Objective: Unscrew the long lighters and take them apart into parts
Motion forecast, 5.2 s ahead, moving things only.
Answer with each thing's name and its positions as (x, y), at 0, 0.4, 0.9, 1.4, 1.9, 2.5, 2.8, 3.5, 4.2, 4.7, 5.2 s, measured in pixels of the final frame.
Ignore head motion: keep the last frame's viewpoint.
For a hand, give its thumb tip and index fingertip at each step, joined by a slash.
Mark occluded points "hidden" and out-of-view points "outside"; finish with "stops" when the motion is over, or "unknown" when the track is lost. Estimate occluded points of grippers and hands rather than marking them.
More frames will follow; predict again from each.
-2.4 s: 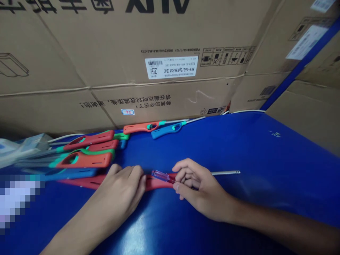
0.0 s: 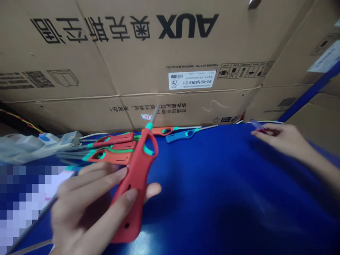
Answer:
blue long lighter: (183, 135) (183, 135) (188, 151) (197, 179) (199, 187) (205, 199) (204, 199) (204, 199) (191, 176) (196, 177) (195, 187)
purple-handled screwdriver: (261, 128) (192, 133) (191, 155) (199, 182) (213, 178) (218, 179) (216, 175) (202, 180) (215, 181) (223, 199) hidden
right hand: (254, 133)/(255, 134) (193, 137)/(192, 135) (192, 156)/(189, 150) (202, 179)/(200, 182) (200, 177)/(197, 178) (204, 188)/(201, 191) (204, 185)/(203, 193) (193, 195)/(189, 166) (196, 183)/(203, 177) (207, 202)/(196, 192) (207, 199)/(192, 177)

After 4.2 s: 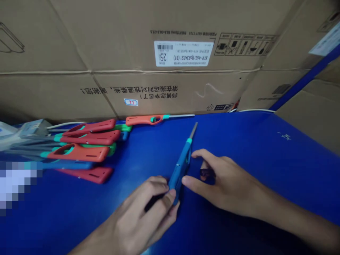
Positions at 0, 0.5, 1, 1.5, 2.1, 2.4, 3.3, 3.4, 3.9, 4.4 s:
blue long lighter: (181, 168) (187, 169) (185, 180) (215, 170) (213, 169) (214, 171) (214, 172) (214, 171) (214, 172) (216, 174)
purple-handled screwdriver: (207, 173) (216, 193) hidden hidden hidden hidden hidden hidden hidden hidden
left hand: (169, 202)/(177, 197) (178, 216)/(178, 199) (171, 155)/(175, 160) (212, 173)/(209, 162) (210, 167)/(206, 159) (210, 170)/(206, 160) (213, 173)/(208, 162) (212, 171)/(208, 162) (215, 172)/(209, 163) (216, 175)/(210, 164)
right hand: (186, 176)/(194, 169) (198, 198)/(185, 188) (197, 192)/(182, 169) (223, 180)/(213, 170) (220, 178)/(211, 170) (221, 177)/(211, 170) (220, 177)/(212, 173) (221, 178)/(212, 171) (222, 179)/(213, 173) (223, 180)/(213, 175)

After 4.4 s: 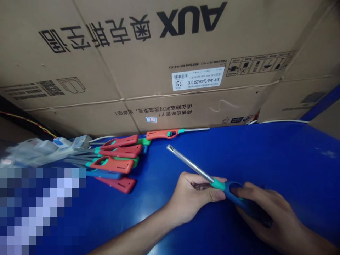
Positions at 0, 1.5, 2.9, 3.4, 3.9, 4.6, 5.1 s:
blue long lighter: (235, 195) (205, 235) (202, 220) (202, 220) (205, 213) (213, 213) (215, 210)
purple-handled screwdriver: hidden (224, 204) (189, 237) (179, 241) (178, 233) stops
left hand: (235, 197)/(228, 184) outside/(190, 218) (190, 237)/(195, 224) (189, 236)/(194, 224) (191, 239)/(199, 218) (192, 235)/(194, 225) (188, 233)/(192, 225)
right hand: (244, 202)/(233, 195) (217, 218)/(212, 217) (184, 235)/(172, 229) (178, 251)/(170, 241) (193, 250)/(164, 252) (197, 243)/(167, 240) (196, 246)/(176, 246)

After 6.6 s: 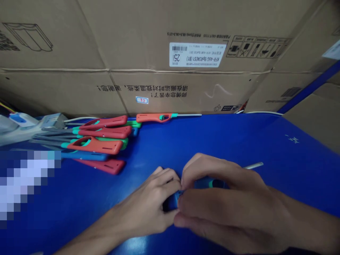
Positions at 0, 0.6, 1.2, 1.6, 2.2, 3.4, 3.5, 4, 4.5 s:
blue long lighter: (202, 187) (202, 186) (203, 191) (200, 193) (200, 191) (197, 193) (199, 189) (196, 193) (202, 190)
purple-handled screwdriver: (181, 201) (176, 197) (186, 185) (177, 199) hidden (180, 193) (176, 200) (177, 194) (197, 175)
right hand: (191, 210)/(179, 204) (191, 202)/(172, 205) (193, 196)/(189, 187) (184, 206)/(165, 199) (193, 205)/(166, 202) (188, 204)/(171, 193) (185, 202)/(169, 197) (191, 197)/(173, 197) (194, 183)/(175, 172)

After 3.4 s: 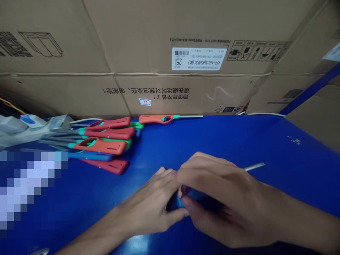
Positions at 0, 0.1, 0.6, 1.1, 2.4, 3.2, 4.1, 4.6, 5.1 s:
blue long lighter: (199, 193) (201, 189) (198, 193) (204, 190) (187, 182) (186, 175) (185, 177) (184, 174) (183, 176)
purple-handled screwdriver: (183, 191) (180, 198) (180, 192) (199, 174) hidden hidden hidden hidden hidden
left hand: (181, 207)/(186, 194) (181, 206)/(187, 193) (181, 204)/(182, 198) (186, 210)/(184, 197) (167, 177)/(163, 186) (167, 174)/(164, 182) (166, 171)/(161, 183) (165, 174)/(163, 183) (163, 173)/(159, 182)
right hand: (191, 202)/(174, 191) (188, 200)/(172, 194) (193, 195)/(177, 194) (196, 181)/(178, 171) (184, 189)/(185, 180) (184, 182)/(185, 173) (182, 188)/(185, 175) (183, 181)/(185, 170) (181, 186)/(183, 175)

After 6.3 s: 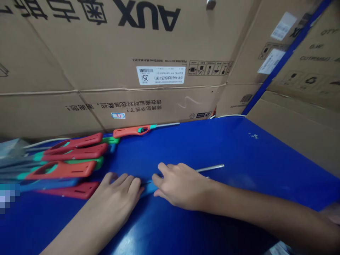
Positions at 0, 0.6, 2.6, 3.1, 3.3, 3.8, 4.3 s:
blue long lighter: (157, 185) (155, 187) hidden (61, 154) (55, 157) stops
orange long lighter: (135, 131) (135, 131) (135, 131) (135, 131) (135, 131) (134, 129) (170, 169)
left hand: (138, 182)/(137, 195) (143, 185)/(143, 201) unknown
right hand: (155, 195)/(160, 183) (148, 195)/(146, 187) unknown

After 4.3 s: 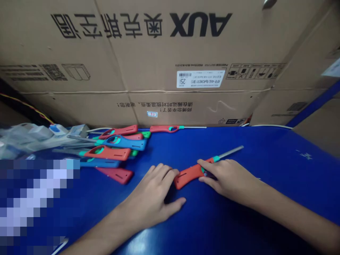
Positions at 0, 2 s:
orange long lighter: (195, 172) (189, 193)
left hand: (183, 199)/(182, 179) (179, 208)/(179, 201)
right hand: (203, 177)/(197, 162) (184, 200)/(153, 193)

